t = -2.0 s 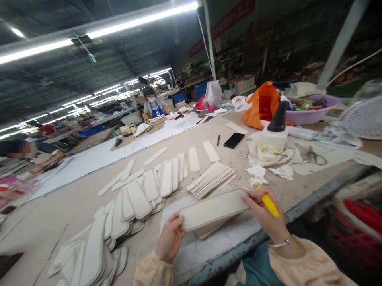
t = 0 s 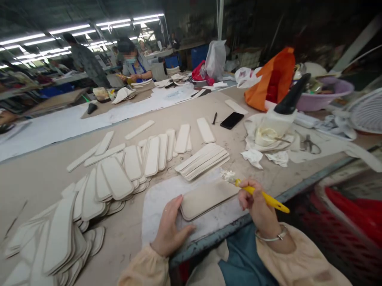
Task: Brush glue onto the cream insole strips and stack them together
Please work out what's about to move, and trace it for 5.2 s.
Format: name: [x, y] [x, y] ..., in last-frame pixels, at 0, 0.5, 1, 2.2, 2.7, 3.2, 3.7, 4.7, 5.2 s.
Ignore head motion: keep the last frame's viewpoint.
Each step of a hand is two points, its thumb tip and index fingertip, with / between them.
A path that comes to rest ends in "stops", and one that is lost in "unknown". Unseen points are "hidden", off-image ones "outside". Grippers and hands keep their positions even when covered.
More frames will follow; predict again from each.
yellow glue brush: [258, 194] [213, 202] [211, 198] [232, 194] [256, 188] [226, 204] [224, 202] [241, 201] [267, 192]
left hand: [192, 227]/[184, 199] [192, 220]/[182, 197] [192, 217]/[182, 195] [193, 219]/[184, 196] [194, 220]/[185, 197] [195, 221]/[179, 194] [195, 221]/[180, 194] [191, 219]/[182, 196] [172, 179]/[174, 171]
right hand: [256, 187]/[242, 186] [207, 196]/[202, 204] [202, 194]/[203, 202] [223, 191]/[224, 200] [244, 183]/[242, 183] [213, 200]/[210, 207] [212, 197]/[213, 208] [234, 193]/[230, 197] [257, 183]/[250, 180]

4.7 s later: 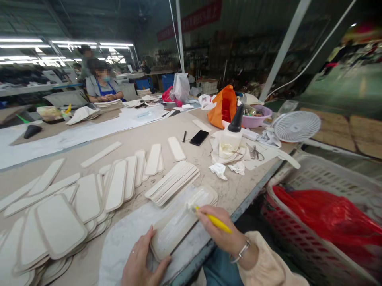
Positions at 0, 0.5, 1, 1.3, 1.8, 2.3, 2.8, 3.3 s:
yellow glue brush: [210, 218] [231, 204] [228, 205] [228, 204] [228, 206] [233, 204] [232, 201] [220, 200]
cream insole strip: hidden [173, 180] [173, 180] [173, 178] [172, 179] [165, 172] [194, 215] [188, 213]
left hand: [166, 253]/[153, 227] [141, 208]/[144, 198] [150, 197]/[150, 194] [151, 196]/[148, 196] [148, 194]/[150, 195] [140, 189]/[142, 189] [163, 243]/[163, 250] [144, 256]/[145, 251]
right hand: [203, 212]/[201, 216] [221, 197]/[217, 195] [219, 199]/[217, 196] [218, 199]/[216, 196] [218, 199]/[214, 198] [222, 196]/[219, 191] [214, 196]/[224, 192] [204, 198]/[215, 194]

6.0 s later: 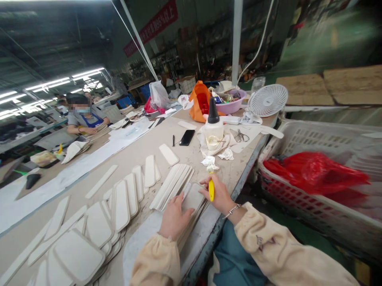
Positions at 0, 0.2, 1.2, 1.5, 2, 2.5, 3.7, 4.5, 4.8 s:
yellow glue brush: [211, 188] [216, 185] [216, 182] [221, 182] [220, 182] [212, 185] [210, 186] [211, 189] [213, 188]
beige insole base strip: [192, 208] [191, 225] [193, 218] [197, 214] [197, 218] [196, 220] [195, 225] [152, 174] [152, 174]
cream insole strip: [191, 203] [189, 222] [190, 216] [199, 210] [197, 215] [195, 217] [196, 223] [152, 174] [152, 174]
left hand: [191, 208]/[185, 193] [192, 202]/[191, 202] [197, 201]/[196, 201] [190, 224]/[197, 226] [194, 248]/[200, 243] [190, 241]/[194, 243] [184, 242]/[188, 245] [144, 178]/[140, 180] [177, 247]/[163, 219]
right hand: [201, 191]/[207, 183] [202, 188]/[211, 182] [206, 184]/[215, 181] [206, 183]/[216, 177] [206, 183]/[216, 178] [205, 185]/[209, 181] [200, 184]/[202, 177] [201, 187]/[206, 183] [203, 186]/[208, 182]

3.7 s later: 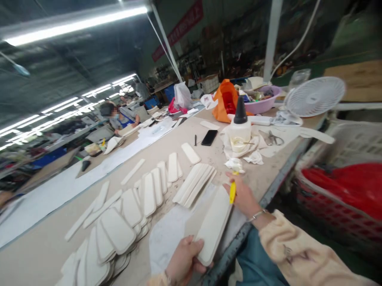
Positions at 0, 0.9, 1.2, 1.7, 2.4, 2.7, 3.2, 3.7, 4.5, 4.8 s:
yellow glue brush: [233, 188] [235, 191] [237, 190] [259, 184] [255, 146] [254, 136] [231, 177] [205, 214] [210, 219] [216, 208]
beige insole base strip: [214, 225] [173, 170] stops
cream insole strip: [214, 223] [173, 170] stops
left hand: [205, 238]/[208, 242] [168, 173]/[164, 174] [198, 242]/[184, 212] [199, 238]/[189, 217] [195, 239]/[185, 218] [196, 238]/[185, 218] [199, 241]/[183, 217] stops
right hand: [223, 185]/[225, 178] [224, 188]/[229, 185] [227, 186]/[232, 183] [246, 177]/[246, 178] unknown

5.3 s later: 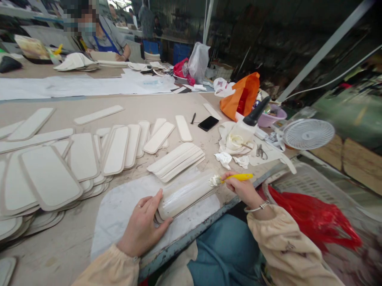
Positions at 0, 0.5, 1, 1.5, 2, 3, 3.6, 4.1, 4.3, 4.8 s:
yellow glue brush: [234, 178] [212, 184] [217, 187] [205, 193] [210, 195] [201, 214] [232, 192] [235, 190] stops
left hand: [168, 216]/[162, 190] [168, 216]/[163, 190] [169, 218]/[161, 189] [169, 219]/[160, 189] [168, 217]/[161, 189] [168, 217]/[162, 191] [156, 204]/[154, 187] [146, 170]/[151, 170] [144, 168]/[150, 168] [150, 173]/[150, 175]
right hand: [226, 182]/[222, 180] [210, 187]/[205, 185] [209, 191]/[204, 188] [195, 197]/[191, 195] [202, 203]/[196, 201] [199, 212]/[192, 209] [222, 188]/[218, 187] [229, 185]/[224, 183] [229, 184]/[223, 182] [230, 182]/[222, 178]

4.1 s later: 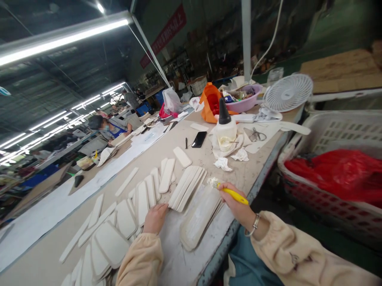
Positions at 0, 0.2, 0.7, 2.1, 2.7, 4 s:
yellow glue brush: [230, 192] [231, 192] [230, 191] hidden [223, 193] [217, 193]
cream insole strip: [181, 186] [181, 185] [181, 187] [219, 220] [213, 209] [204, 208]
left hand: [165, 209]/[169, 206] [163, 207]/[168, 205] [164, 210]/[166, 212] [201, 254]/[205, 256] [179, 239]/[182, 244] [184, 252]/[188, 240]

